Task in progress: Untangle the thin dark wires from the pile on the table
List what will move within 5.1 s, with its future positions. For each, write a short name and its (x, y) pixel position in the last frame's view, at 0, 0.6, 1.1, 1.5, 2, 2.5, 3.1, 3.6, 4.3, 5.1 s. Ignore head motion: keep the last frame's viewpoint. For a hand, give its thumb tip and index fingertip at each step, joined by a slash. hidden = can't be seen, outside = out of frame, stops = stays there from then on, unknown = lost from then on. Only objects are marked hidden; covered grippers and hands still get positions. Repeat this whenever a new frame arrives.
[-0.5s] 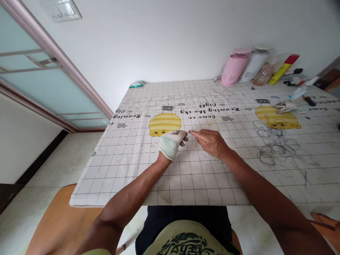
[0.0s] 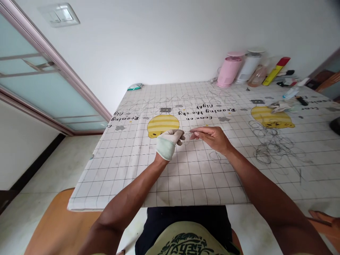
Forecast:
thin dark wire strand: (188, 132) (186, 134) (193, 133) (194, 134) (193, 138) (193, 128) (193, 132) (193, 130) (190, 134) (191, 136)
left hand: (182, 131)/(185, 135) (180, 129)/(183, 131) (185, 132)/(184, 135) (192, 141)/(194, 137) (194, 142)/(197, 143) (185, 131)/(186, 130) (188, 140)/(190, 139) (189, 133)/(190, 131) (186, 135)/(188, 135) (185, 141)/(189, 135)

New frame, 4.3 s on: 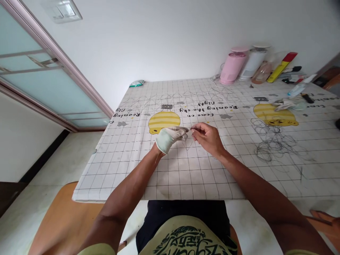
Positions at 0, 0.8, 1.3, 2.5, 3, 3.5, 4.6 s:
thin dark wire strand: (190, 130) (191, 132) (192, 130) (197, 128) (195, 127) (194, 127) (192, 130)
left hand: (186, 130)/(188, 131) (185, 137)/(189, 132) (186, 138)/(190, 133) (191, 132)/(192, 134) (187, 132)/(189, 134) (183, 129)/(186, 133) (190, 135)/(188, 137)
right hand: (192, 130)/(191, 131) (195, 132)/(192, 134) (195, 130)/(193, 132) (202, 124)/(202, 126) (199, 124)/(200, 127) (201, 122)/(200, 125) (194, 129)/(194, 131)

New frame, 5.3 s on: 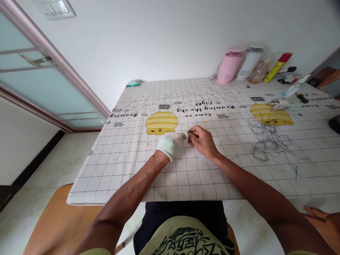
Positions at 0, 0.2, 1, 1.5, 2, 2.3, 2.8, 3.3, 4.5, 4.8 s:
thin dark wire strand: (188, 133) (190, 130) (189, 127) (188, 125) (187, 125) (188, 125) (188, 127) (187, 127) (188, 135) (188, 136)
left hand: (185, 137)/(183, 142) (186, 136)/(185, 131) (176, 131)/(181, 128) (176, 127)/(179, 123) (174, 127)/(178, 123) (173, 125)/(177, 122) (178, 126)/(180, 125) (177, 127)/(180, 128) (187, 136)/(188, 141) (187, 137)/(188, 142)
right hand: (189, 134)/(188, 135) (192, 131)/(192, 132) (195, 128)/(195, 130) (195, 128)/(194, 128) (196, 124)/(194, 127) (196, 123)/(194, 127) (193, 128)/(194, 132) (192, 130)/(191, 130) (190, 134)/(192, 138) (189, 137)/(193, 140)

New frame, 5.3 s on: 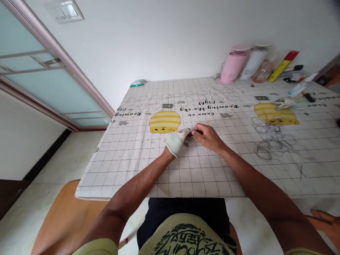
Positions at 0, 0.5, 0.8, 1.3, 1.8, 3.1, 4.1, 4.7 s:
left hand: (189, 129)/(191, 135) (184, 124)/(185, 125) (191, 135)/(190, 132) (190, 136)/(192, 137) (188, 130)/(189, 128) (180, 130)/(185, 129) (184, 134)/(184, 134) (185, 134)/(183, 139)
right hand: (192, 133)/(196, 136) (192, 134)/(196, 137) (193, 133)/(196, 136) (192, 133)/(195, 138) (195, 130)/(199, 134) (201, 129)/(204, 133) stops

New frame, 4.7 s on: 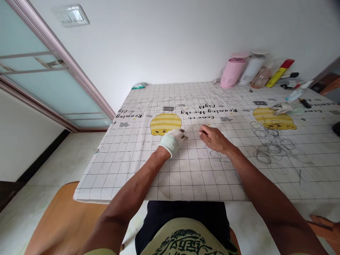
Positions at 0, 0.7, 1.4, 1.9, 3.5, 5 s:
thin dark wire strand: (194, 131) (208, 122) (227, 106) (232, 102) hidden hidden
thin dark wire strand: (217, 156) (217, 156) (217, 156) (217, 156) (192, 143) (198, 136)
left hand: (186, 137)/(184, 142) (180, 128)/(179, 124) (180, 131)/(179, 129) (180, 132)/(179, 129) (192, 138)/(195, 143) (192, 139)/(196, 136)
right hand: (200, 133)/(203, 137) (210, 123)/(213, 126) (225, 110)/(227, 111) (229, 107)/(229, 108) (191, 145)/(194, 146) (202, 133)/(202, 135)

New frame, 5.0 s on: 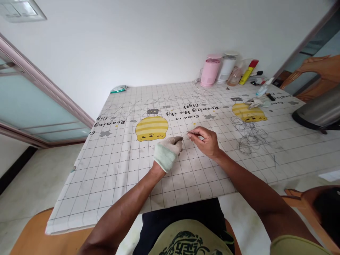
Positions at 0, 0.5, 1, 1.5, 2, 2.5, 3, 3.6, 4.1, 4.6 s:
thin dark wire strand: (186, 137) (186, 137) (185, 135) (181, 133) (181, 135) (181, 136) (185, 135) (182, 136) (182, 141) (181, 144)
left hand: (180, 141)/(183, 138) (185, 144)/(188, 140) (180, 140)/(183, 136) (176, 137)/(178, 132) (177, 133)/(180, 134) (173, 131)/(175, 131) (181, 139)/(180, 132) (180, 136)/(179, 136) (181, 141)/(178, 143) unknown
right hand: (189, 134)/(189, 136) (186, 135)/(184, 137) (189, 136)/(186, 128) (187, 135)/(185, 130) (186, 136)/(183, 136) (185, 134)/(186, 141) (188, 133)/(190, 140) (185, 135)/(185, 137) (186, 141)/(183, 143) (185, 146)/(181, 147)

